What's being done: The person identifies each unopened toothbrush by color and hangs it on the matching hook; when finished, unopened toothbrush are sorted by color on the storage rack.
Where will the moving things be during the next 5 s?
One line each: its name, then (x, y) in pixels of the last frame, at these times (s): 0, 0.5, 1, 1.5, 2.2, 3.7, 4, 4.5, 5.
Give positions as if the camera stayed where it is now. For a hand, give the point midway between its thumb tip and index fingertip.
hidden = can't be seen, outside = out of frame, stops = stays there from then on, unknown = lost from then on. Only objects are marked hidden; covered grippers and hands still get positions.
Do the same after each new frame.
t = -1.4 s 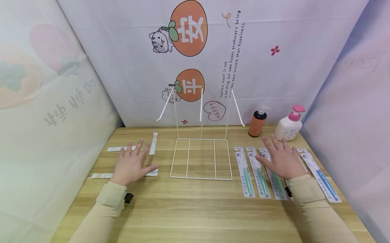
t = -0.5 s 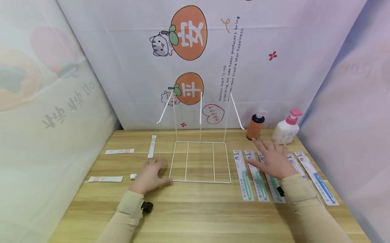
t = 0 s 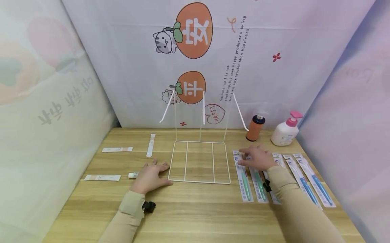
green toothbrush in packaging: (243, 176) (243, 176) (243, 176) (245, 177) (224, 155) (201, 120) (201, 117) stops
right hand: (242, 156) (241, 159) (243, 157) (242, 161) (226, 142) (207, 110) (206, 106) (206, 106) (211, 110)

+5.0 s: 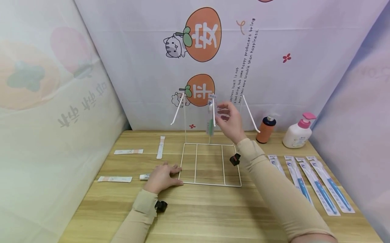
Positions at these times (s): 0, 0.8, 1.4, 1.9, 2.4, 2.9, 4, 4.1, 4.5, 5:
green toothbrush in packaging: (266, 181) (266, 181) (266, 181) (267, 179) (266, 173) (260, 163) (228, 152) (224, 151) (216, 149) (212, 140)
right hand: (221, 112) (265, 144) (266, 163) (265, 162) (265, 153) (260, 146) (232, 143) (229, 142) (221, 141) (217, 131)

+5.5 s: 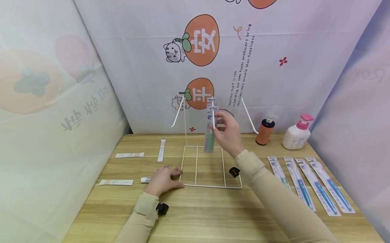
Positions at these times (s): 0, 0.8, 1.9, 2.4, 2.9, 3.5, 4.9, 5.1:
green toothbrush in packaging: (210, 130) (210, 126) (217, 124) stops
right hand: (216, 121) (216, 116) (237, 127) (270, 146) (283, 157) (279, 164) (277, 156) (272, 152)

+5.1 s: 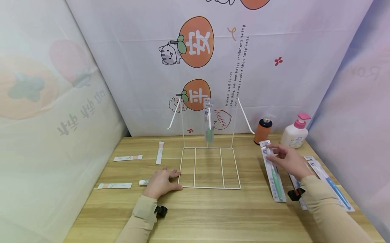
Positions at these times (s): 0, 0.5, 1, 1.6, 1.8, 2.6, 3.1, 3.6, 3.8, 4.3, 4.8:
green toothbrush in packaging: (273, 171) (249, 161) (227, 156) (212, 152) (213, 147) (208, 136) (208, 133) stops
right hand: (270, 151) (250, 145) (231, 144) (215, 140) (215, 138) (213, 126) (212, 125) (212, 126) (216, 127) (257, 138) (297, 152)

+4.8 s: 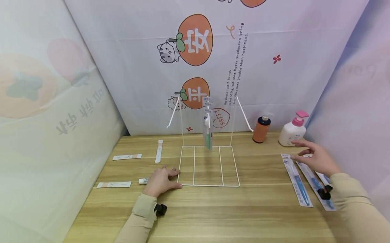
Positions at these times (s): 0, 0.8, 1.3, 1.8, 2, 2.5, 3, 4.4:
blue toothbrush in packaging: (297, 180) (297, 179) (297, 177) (298, 173) (294, 169) (272, 153) (260, 155) (238, 131)
right hand: (295, 150) (292, 163) (293, 158) (293, 153) (291, 149) (276, 140) (263, 144) (244, 119)

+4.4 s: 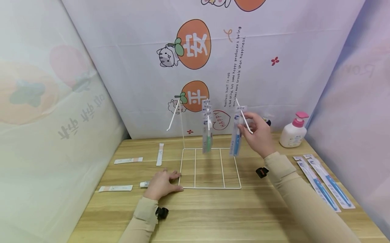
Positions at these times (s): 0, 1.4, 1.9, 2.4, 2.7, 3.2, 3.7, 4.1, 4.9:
blue toothbrush in packaging: (237, 132) (235, 123) stops
right hand: (244, 121) (242, 112) (244, 113) (257, 121) (279, 132) (306, 148) (309, 165) (309, 166) (305, 161)

